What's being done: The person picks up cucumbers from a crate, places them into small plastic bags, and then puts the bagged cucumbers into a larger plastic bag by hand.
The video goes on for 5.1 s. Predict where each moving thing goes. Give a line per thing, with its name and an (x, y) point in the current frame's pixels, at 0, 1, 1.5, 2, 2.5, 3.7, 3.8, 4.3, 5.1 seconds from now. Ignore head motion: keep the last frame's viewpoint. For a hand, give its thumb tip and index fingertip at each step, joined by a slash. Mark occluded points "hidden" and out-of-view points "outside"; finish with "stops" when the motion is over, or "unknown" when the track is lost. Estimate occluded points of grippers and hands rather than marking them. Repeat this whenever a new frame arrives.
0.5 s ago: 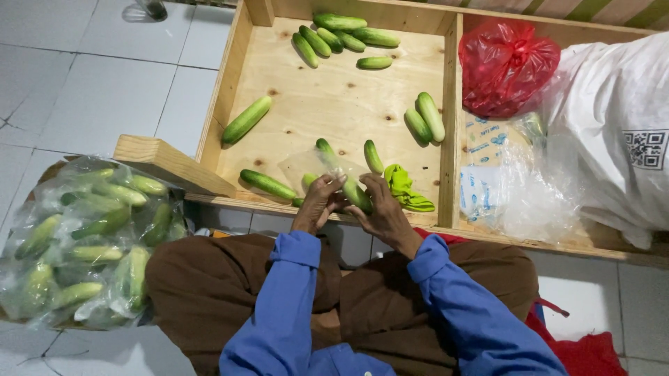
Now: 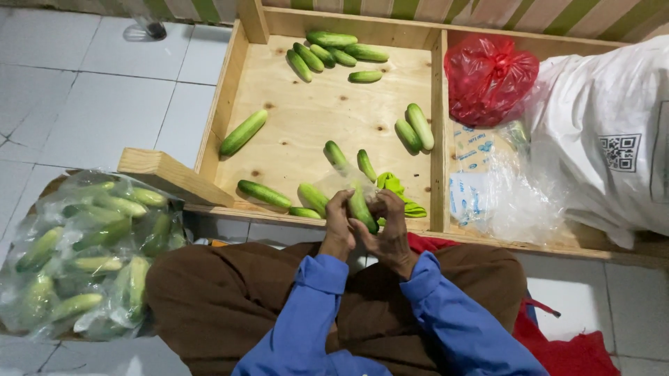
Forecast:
small clear plastic bag: (348, 188) (366, 216) (370, 217) (371, 214) (373, 215) (378, 204) stops
green cucumber: (361, 209) (367, 219) (370, 217) (371, 214) (372, 220) stops
left hand: (357, 185)/(363, 189) (361, 220)/(367, 220) (358, 224)/(356, 211) (356, 220)/(354, 213) (369, 223)/(355, 204) (362, 195)/(362, 201) (363, 195)/(360, 201) (369, 197)/(354, 205) (359, 201)/(349, 205)
right hand: (351, 220)/(379, 193) (385, 225)/(387, 221) (387, 220)/(392, 210) (391, 218)/(388, 208) (392, 216)/(391, 208) (393, 206)/(406, 175) (388, 204)/(397, 187) (381, 207)/(396, 187) (396, 195)/(395, 190)

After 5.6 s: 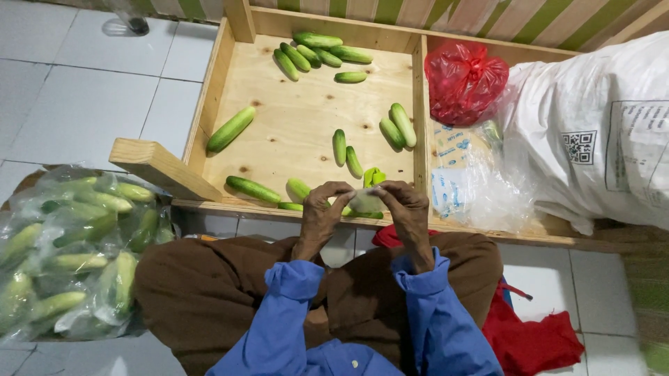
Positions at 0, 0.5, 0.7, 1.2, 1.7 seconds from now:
right hand: (374, 190)/(374, 185) (406, 182)/(400, 168) (373, 194)/(379, 168) (366, 189)/(370, 183) (356, 197)/(362, 178)

